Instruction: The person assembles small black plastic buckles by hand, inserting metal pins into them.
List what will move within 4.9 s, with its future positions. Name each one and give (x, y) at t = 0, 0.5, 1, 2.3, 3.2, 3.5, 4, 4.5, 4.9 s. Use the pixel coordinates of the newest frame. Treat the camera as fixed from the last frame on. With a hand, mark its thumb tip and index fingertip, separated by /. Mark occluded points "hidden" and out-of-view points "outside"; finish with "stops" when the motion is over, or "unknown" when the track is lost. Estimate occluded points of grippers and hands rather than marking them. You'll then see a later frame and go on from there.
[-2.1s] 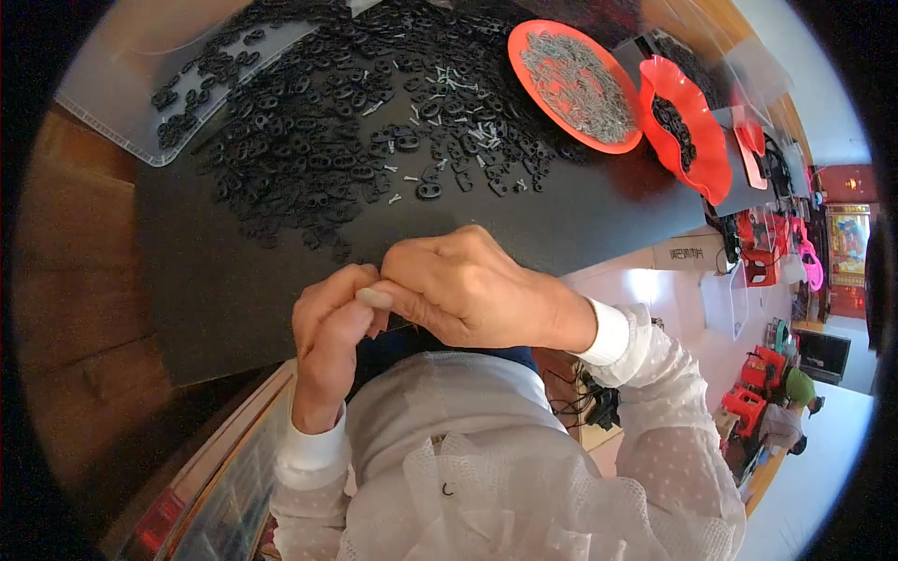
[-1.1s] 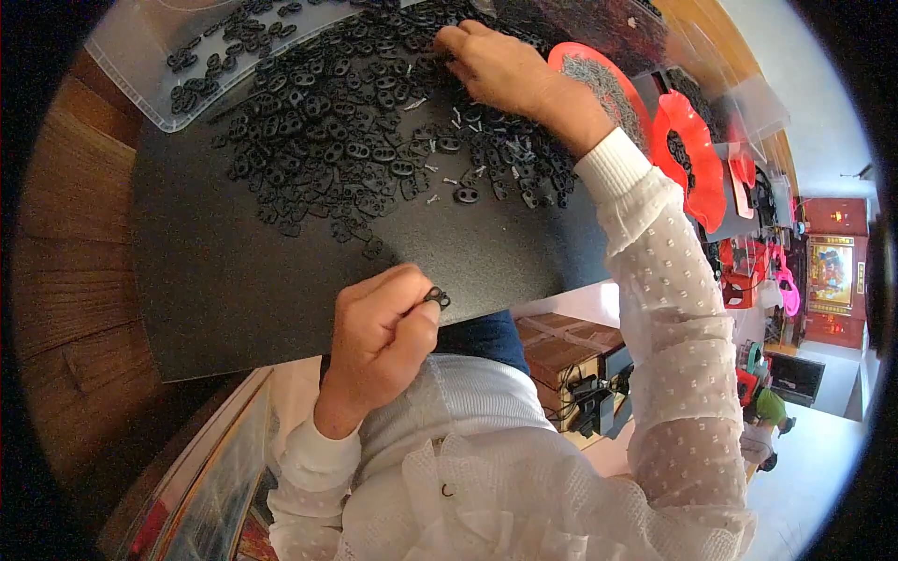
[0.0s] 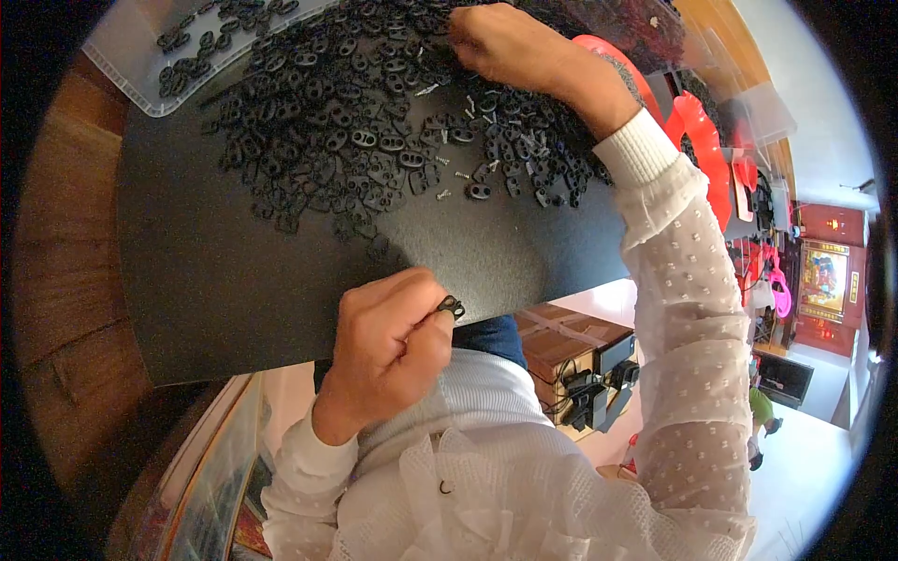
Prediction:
black plastic buckle insert: (449, 306) (430, 291) (427, 280) (423, 286) (427, 287) (428, 284) (430, 292) (442, 294) (446, 309)
left hand: (436, 313)/(419, 323) (419, 300)/(426, 292) (417, 293)/(433, 272) (407, 298)/(435, 274) (417, 296)/(430, 289) (419, 294)/(430, 286) (419, 300)/(425, 296) (427, 302)/(417, 313) (431, 305)/(422, 316)
right hand: (468, 47)/(469, 40) (501, 200)/(501, 183) (467, 219)/(460, 205) (464, 247)/(470, 240) (445, 272)/(466, 276) (438, 277)/(462, 278) (439, 288)/(459, 290) (455, 293)/(462, 281) (440, 298)/(460, 289)

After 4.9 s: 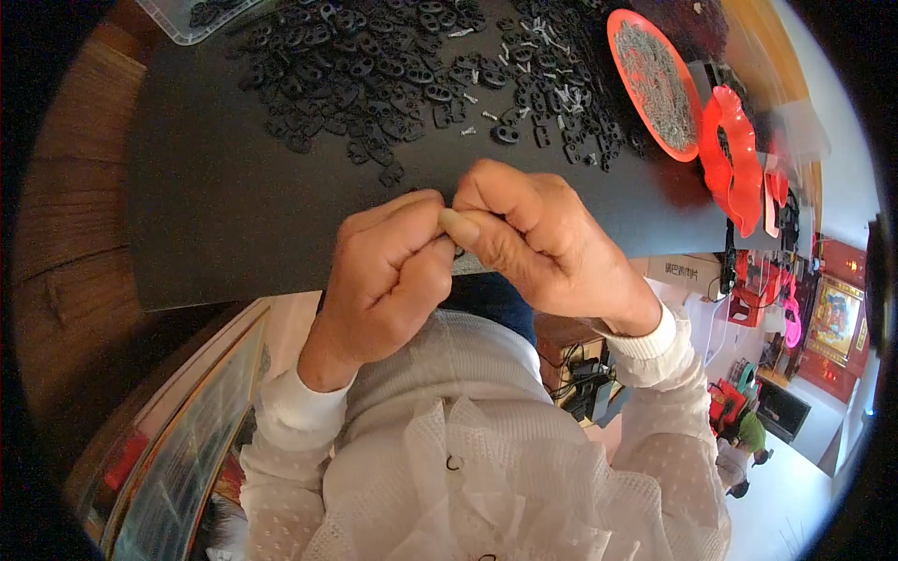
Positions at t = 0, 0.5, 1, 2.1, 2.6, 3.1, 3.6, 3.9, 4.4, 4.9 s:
black plastic buckle insert: (456, 247) (466, 246) (464, 253) (438, 227) (455, 235) (458, 230) (483, 226) (494, 225) (489, 214) (493, 197)
small metal spring pin: hidden hidden hidden (451, 217) (469, 222) (466, 216) (501, 225) (511, 224) hidden hidden
black oval buckle shell: hidden hidden hidden (477, 159) (458, 196) (491, 228) (549, 210) (539, 216) (516, 210) (515, 191)
left hand: (440, 241)/(428, 252) (446, 249)/(429, 257) (451, 256)/(434, 261) (423, 227)/(421, 243) (442, 238)/(452, 263) (439, 233)/(453, 253) (478, 227)/(456, 256) (489, 226)/(468, 254) (481, 221)/(460, 248) (483, 206)/(463, 236)
right hand: (450, 229)/(475, 225) (416, 47)/(418, 35) (409, 51)/(406, 35) (486, 149)/(466, 142) (477, 173)/(453, 162) (495, 236)/(491, 237) (555, 178)/(562, 232) (543, 190)/(550, 231) (517, 188)/(530, 226) (512, 174)/(526, 197)

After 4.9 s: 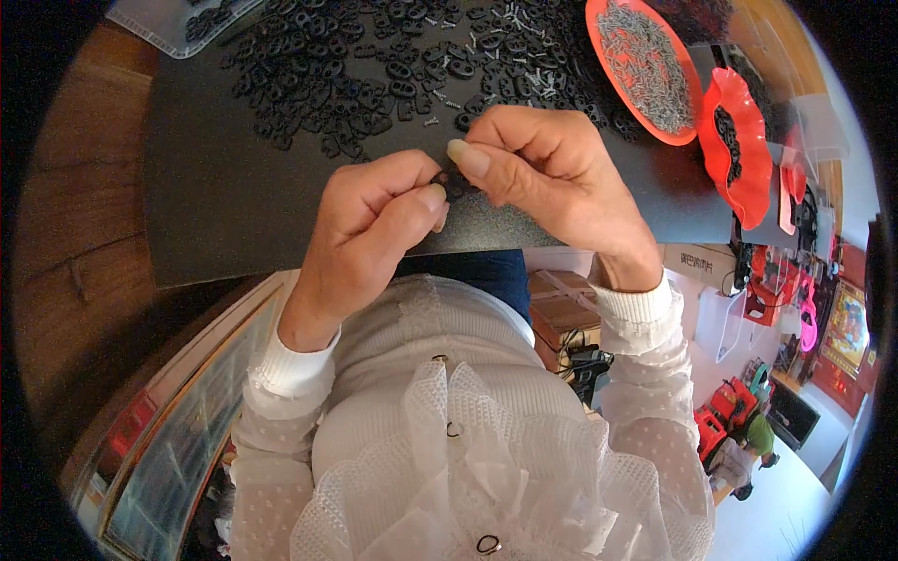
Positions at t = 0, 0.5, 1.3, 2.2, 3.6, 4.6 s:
black oval buckle shell: (462, 178) (465, 171) (444, 182) (440, 192) (444, 200) (444, 200)
left hand: (432, 193)/(418, 221) (427, 190)/(412, 219) (423, 194)/(410, 224) (410, 159)/(426, 193) (420, 177)/(422, 206) (419, 179)/(408, 214)
right hand: (455, 162)/(477, 183) (457, 150)/(494, 177) (432, 158)/(477, 184) (442, 213)/(433, 152) (452, 218)/(446, 168) (429, 224)/(458, 185)

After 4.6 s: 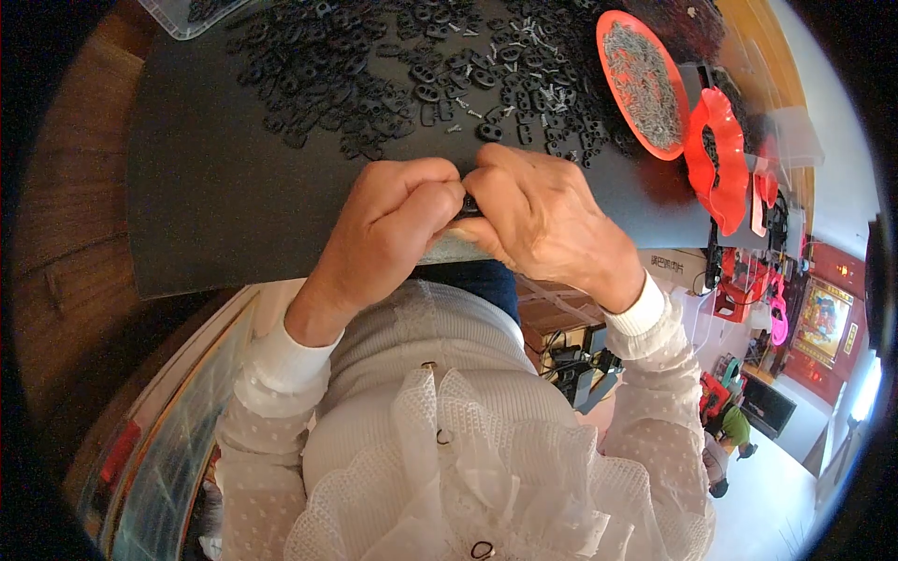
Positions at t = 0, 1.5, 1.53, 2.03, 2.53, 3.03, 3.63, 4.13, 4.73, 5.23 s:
black plastic buckle insert: (467, 202) (463, 219) (464, 217) (466, 219) (473, 221) hidden hidden hidden hidden hidden
left hand: (448, 187)/(433, 222) (443, 207)/(423, 232) (442, 205)/(422, 231) (446, 201)/(423, 231) (450, 205)/(431, 234) (454, 213)/(421, 239) (426, 208)/(432, 210) (234, 61)/(239, 11) (349, 37)/outside (410, 19)/outside
right hand: (452, 232)/(484, 194) (467, 240)/(477, 207) (466, 240)/(475, 206) (457, 248)/(477, 210) (497, 220)/(500, 206) (735, 173)/(722, 184) (639, 184)/(641, 173) stops

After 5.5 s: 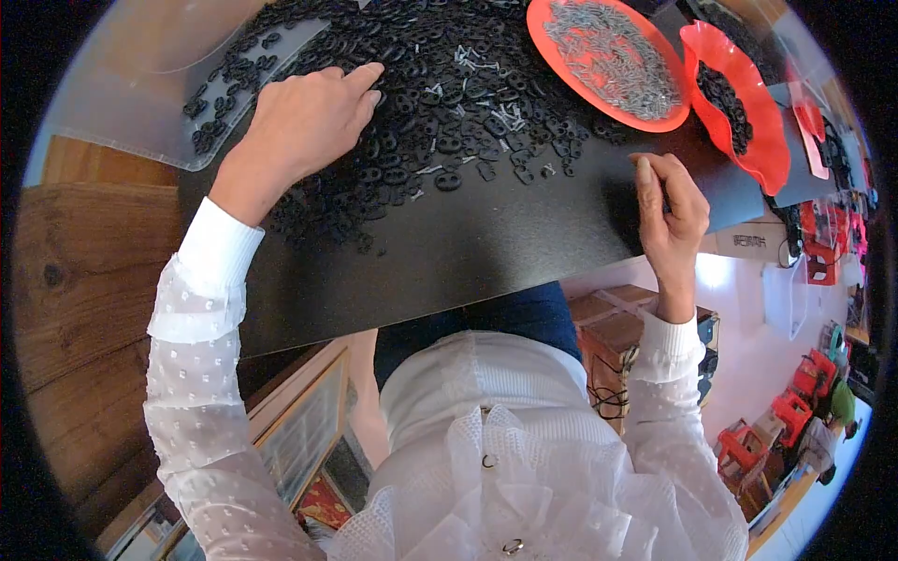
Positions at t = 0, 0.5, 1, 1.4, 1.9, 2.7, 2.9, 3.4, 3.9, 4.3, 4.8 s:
left hand: (366, 96)/(374, 67) (333, 121)/(327, 86) (357, 148)/(383, 96) (366, 114)/(391, 73) (375, 160)/(390, 119) (277, 167)/(288, 128) (258, 221)/(248, 187) (327, 169)/(321, 135) (329, 155)/(353, 110) (339, 215)/(367, 161) (456, 302)/(462, 285)
right hand: (641, 166)/(641, 163) (643, 166)/(641, 162) (643, 164)/(643, 162) (641, 161)/(639, 157) (640, 162)/(638, 157) (647, 159)/(646, 156) (648, 158)/(648, 155) (648, 160)/(645, 154) (648, 160)/(647, 155) (620, 177)/(619, 166) (503, 224)/(465, 188)

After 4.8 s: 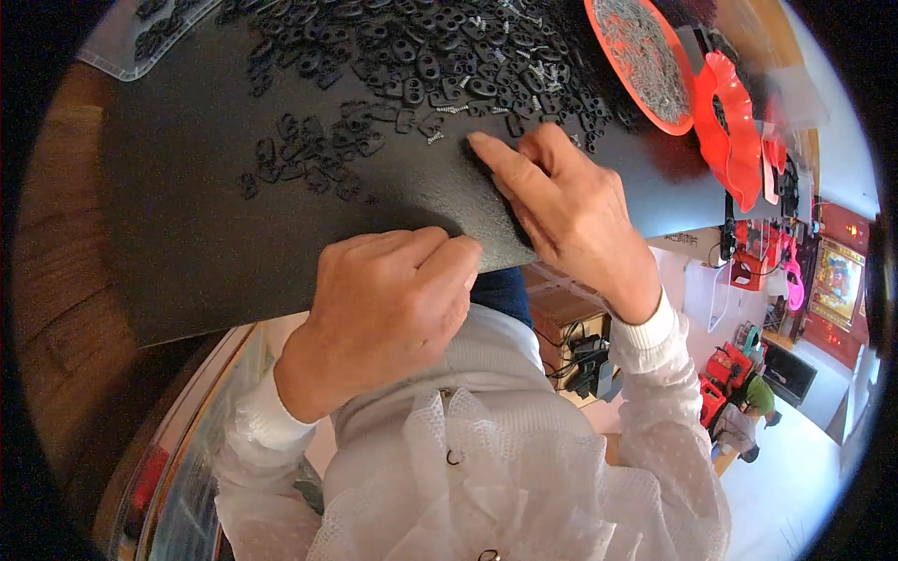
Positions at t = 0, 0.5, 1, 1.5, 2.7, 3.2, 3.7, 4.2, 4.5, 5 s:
black plastic buckle insert: hidden hidden hidden hidden (434, 267) (467, 309) (462, 262) (479, 259) (486, 258) (488, 262)
left hand: (459, 272)/(468, 252) (466, 271)/(451, 276) (464, 267)/(451, 273) (460, 262)/(447, 271) (439, 272)/(428, 279) (444, 280)/(444, 316) (461, 279)/(451, 274) (468, 266)/(445, 281) stops
right hand: (515, 188)/(486, 139) (495, 174)/(464, 132) (491, 135)/(465, 106) (470, 143)/(444, 113) (467, 288)/(452, 258) (485, 323)/(520, 303) (486, 264)/(501, 263) (518, 87)/(491, 52) (509, 77)/(488, 46) (527, 47)/(508, 26)

